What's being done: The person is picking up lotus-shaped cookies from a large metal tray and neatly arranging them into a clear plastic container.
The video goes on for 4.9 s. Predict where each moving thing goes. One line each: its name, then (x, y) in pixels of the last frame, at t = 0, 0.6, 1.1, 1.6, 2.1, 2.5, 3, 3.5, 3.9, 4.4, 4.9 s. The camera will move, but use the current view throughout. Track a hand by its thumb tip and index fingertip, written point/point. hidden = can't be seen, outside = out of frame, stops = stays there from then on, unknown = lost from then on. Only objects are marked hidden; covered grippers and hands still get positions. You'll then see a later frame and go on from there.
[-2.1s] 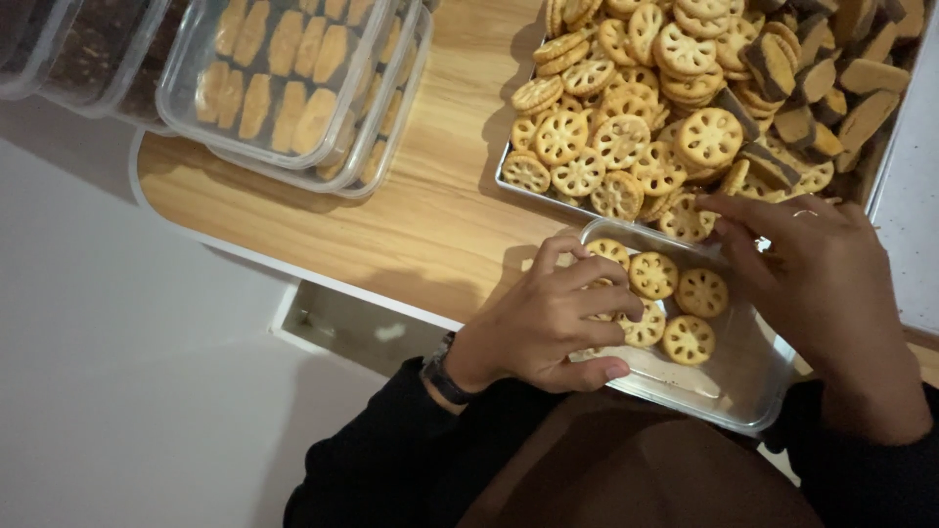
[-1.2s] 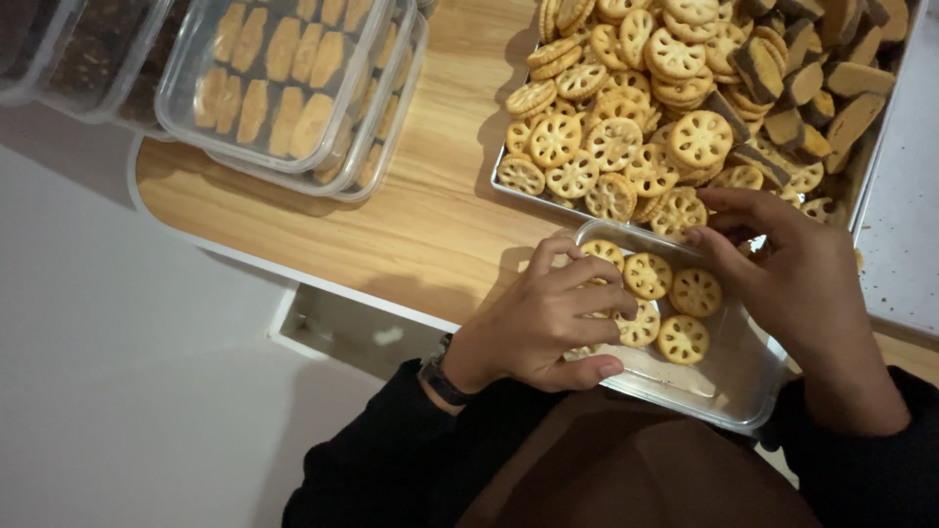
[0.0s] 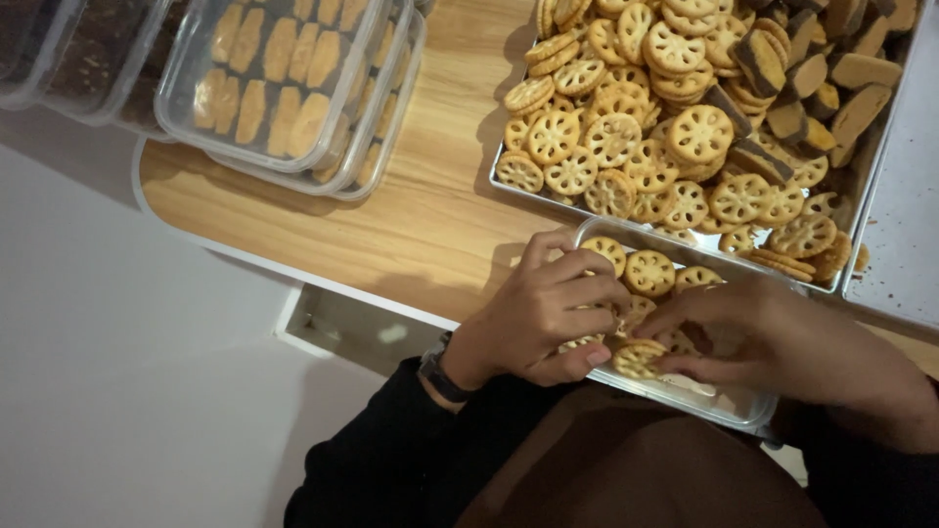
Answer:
lotus-shaped sandwich cookie: (701, 133) (701, 133) (701, 133) (701, 133) (703, 141) (723, 177) (694, 310) (684, 370) (673, 367) (681, 369) (681, 369)
left hand: (609, 348)/(605, 329) (610, 350)/(612, 330) (626, 372)/(647, 341) (649, 405)/(670, 356) (644, 399)/(663, 357) (644, 395)/(658, 357) (640, 395)/(658, 352) (641, 394)/(660, 349) stops
right hand: (666, 381)/(636, 341) (645, 371)/(630, 345) (732, 263)/(703, 237) (749, 202)/(726, 149) (721, 208)/(710, 153) (741, 194)/(750, 184) (733, 322)/(719, 315) (702, 381)/(697, 371) (694, 377)/(685, 366) (720, 345)/(692, 318) (747, 207)/(728, 166)

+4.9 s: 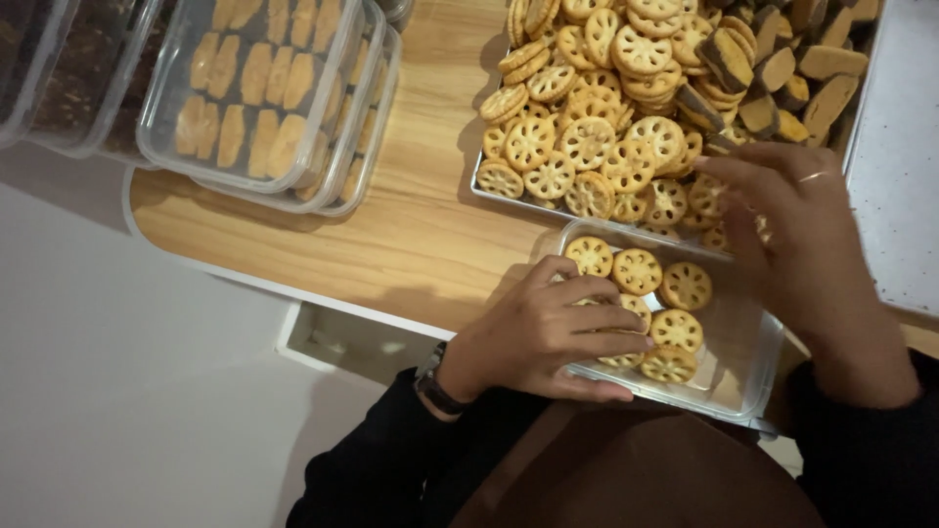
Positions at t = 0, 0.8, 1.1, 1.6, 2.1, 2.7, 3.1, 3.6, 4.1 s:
lotus-shaped sandwich cookie: (656, 144) (655, 148) (683, 163) (681, 186) (680, 193) (716, 205) (732, 294) (722, 304) (628, 264)
left hand: (634, 394)/(651, 344) (632, 396)/(652, 342) (634, 396)/(650, 343) (634, 394)/(646, 343) (633, 393)/(649, 342) (634, 396)/(646, 343) (634, 398)/(646, 344) (635, 396)/(647, 343) (582, 322)/(608, 290)
right hand: (725, 201)/(703, 162) (682, 204)/(663, 155) (696, 197)/(705, 170) (693, 193)/(697, 171) (691, 202)/(701, 189) (742, 212)/(744, 177) (756, 299)/(724, 268) (748, 311)/(710, 278) (646, 295)/(642, 270)

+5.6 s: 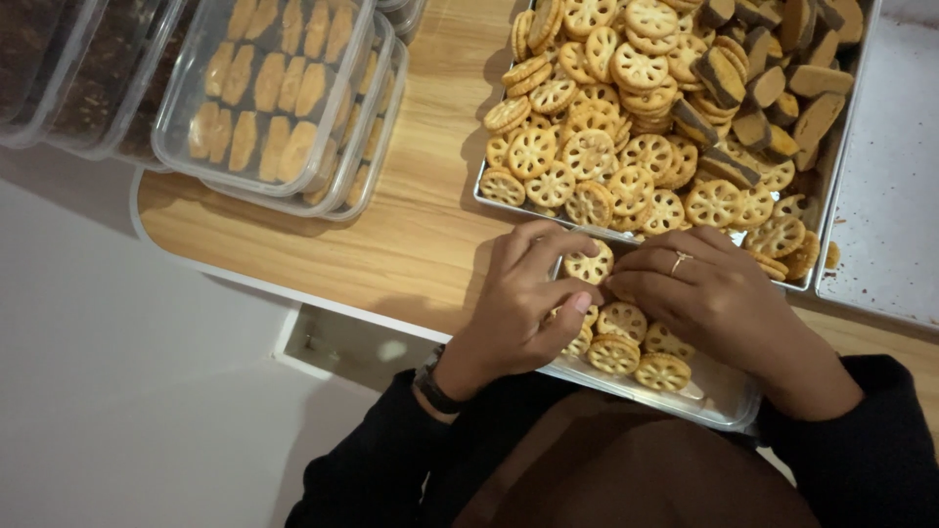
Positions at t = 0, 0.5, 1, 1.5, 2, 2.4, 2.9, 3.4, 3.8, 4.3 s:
lotus-shaped sandwich cookie: (590, 204) (590, 204) (590, 204) (588, 198) (585, 194) (581, 200) (596, 199) (632, 234) (637, 271) (634, 278)
left hand: (582, 294)/(589, 299) (581, 292)/(594, 296) (578, 289)/(595, 292) (578, 289)/(596, 295) (580, 288)/(595, 293) (581, 289)/(599, 287) stops
right hand: (619, 294)/(607, 280) (643, 256)/(614, 229) (632, 263)/(597, 225) (635, 268)/(591, 224) (622, 277)/(591, 221) (614, 290)/(587, 224) (625, 270)/(606, 215) (650, 249)/(655, 228) (654, 302)/(642, 268) (641, 324)/(642, 299)

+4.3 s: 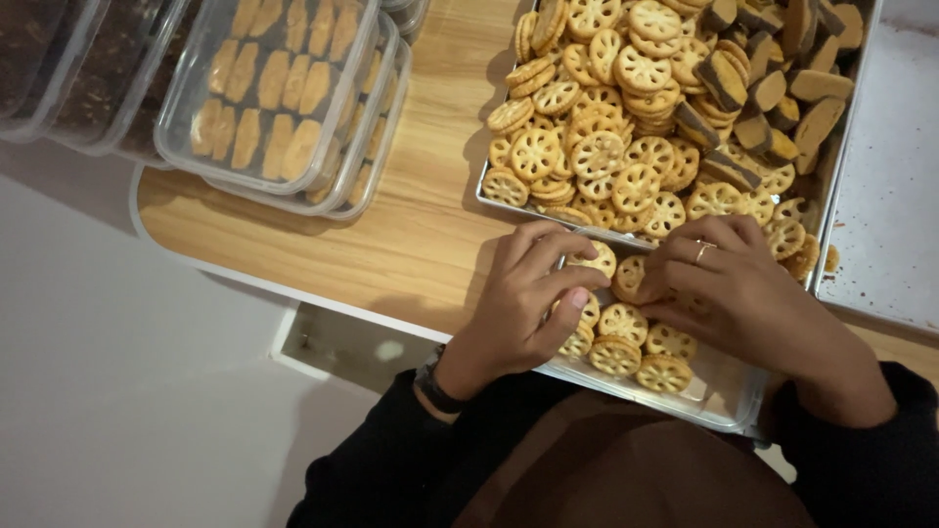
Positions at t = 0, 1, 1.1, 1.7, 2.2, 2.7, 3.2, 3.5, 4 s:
lotus-shaped sandwich cookie: (714, 204) (714, 204) (714, 204) (713, 207) (660, 208) (634, 204) (628, 212) (627, 213) (648, 204)
lotus-shaped sandwich cookie: (597, 155) (597, 155) (597, 155) (597, 155) (597, 155) (597, 155) (594, 160) (594, 174) (592, 178)
right hand: (641, 324)/(643, 300) (748, 194)/(753, 180) (740, 201)/(754, 176) (715, 223)/(738, 182) (686, 213)/(694, 186) (650, 210)/(650, 159) (631, 223)/(622, 167) (629, 232)/(615, 185) (649, 212)/(659, 188)

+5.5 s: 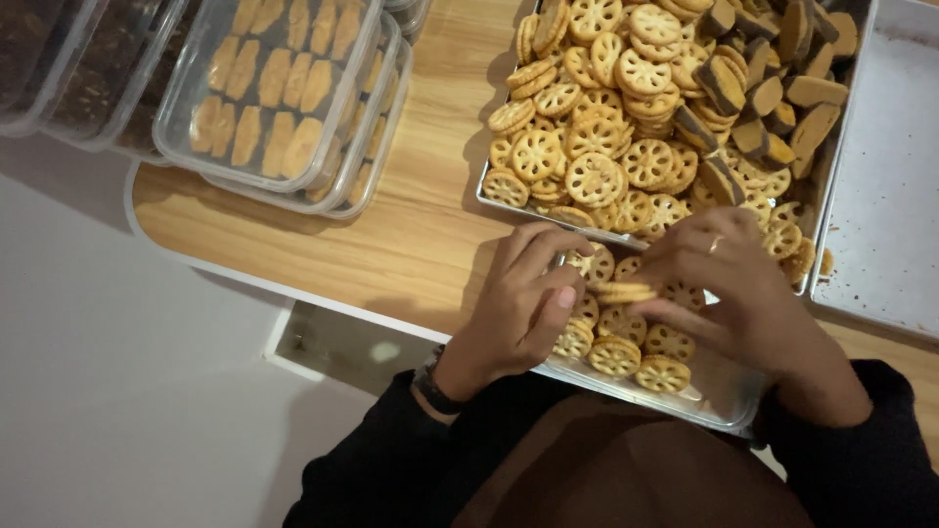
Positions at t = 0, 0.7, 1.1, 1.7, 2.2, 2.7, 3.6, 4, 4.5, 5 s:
lotus-shaped sandwich cookie: (624, 292) (595, 299) (585, 316) (581, 319) hidden hidden hidden hidden hidden hidden
lotus-shaped sandwich cookie: (665, 217) (665, 217) (665, 217) (665, 217) (665, 217) (648, 218) (641, 216) (652, 219) (647, 310) (632, 330)
left hand: (568, 287)/(577, 299) (563, 290)/(560, 314) (562, 285)/(576, 291) (564, 288)/(571, 310) (600, 359)/(614, 341) (615, 368)/(628, 353) (616, 354)/(623, 346) (614, 353)/(622, 351) (613, 353)/(617, 348) (613, 352)/(614, 340)
right hand: (636, 318)/(639, 283) (608, 311)/(608, 303) (610, 323)/(595, 308) (601, 320)/(589, 302) (685, 227)/(678, 198) (653, 252)/(631, 217) (648, 260)/(629, 216) (666, 245)/(670, 224) (672, 334)/(646, 284) (649, 359)/(639, 315)

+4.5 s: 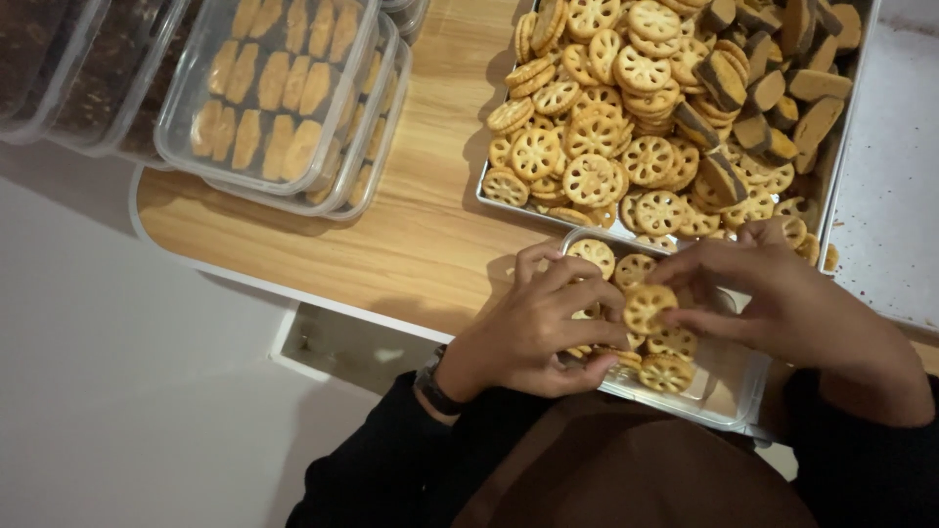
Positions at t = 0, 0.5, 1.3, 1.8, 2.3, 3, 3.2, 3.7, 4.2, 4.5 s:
lotus-shaped sandwich cookie: (648, 308) (634, 328) (626, 328) stops
lotus-shaped sandwich cookie: hidden hidden hidden hidden hidden (722, 181) (738, 187) (731, 200) (688, 300) (686, 303)
left hand: (615, 351)/(619, 347) (615, 351)/(615, 338) (585, 337)/(616, 320) (583, 334)/(612, 331) (595, 334)/(608, 334) stops
right hand: (675, 332)/(648, 282) (651, 357)/(641, 313) (648, 356)/(643, 319) (681, 299)/(676, 277) (755, 201)/(744, 190) (742, 179)/(747, 177) (760, 202)/(768, 178) (754, 216)/(757, 186) (717, 304)/(694, 272) (710, 309)/(688, 283)

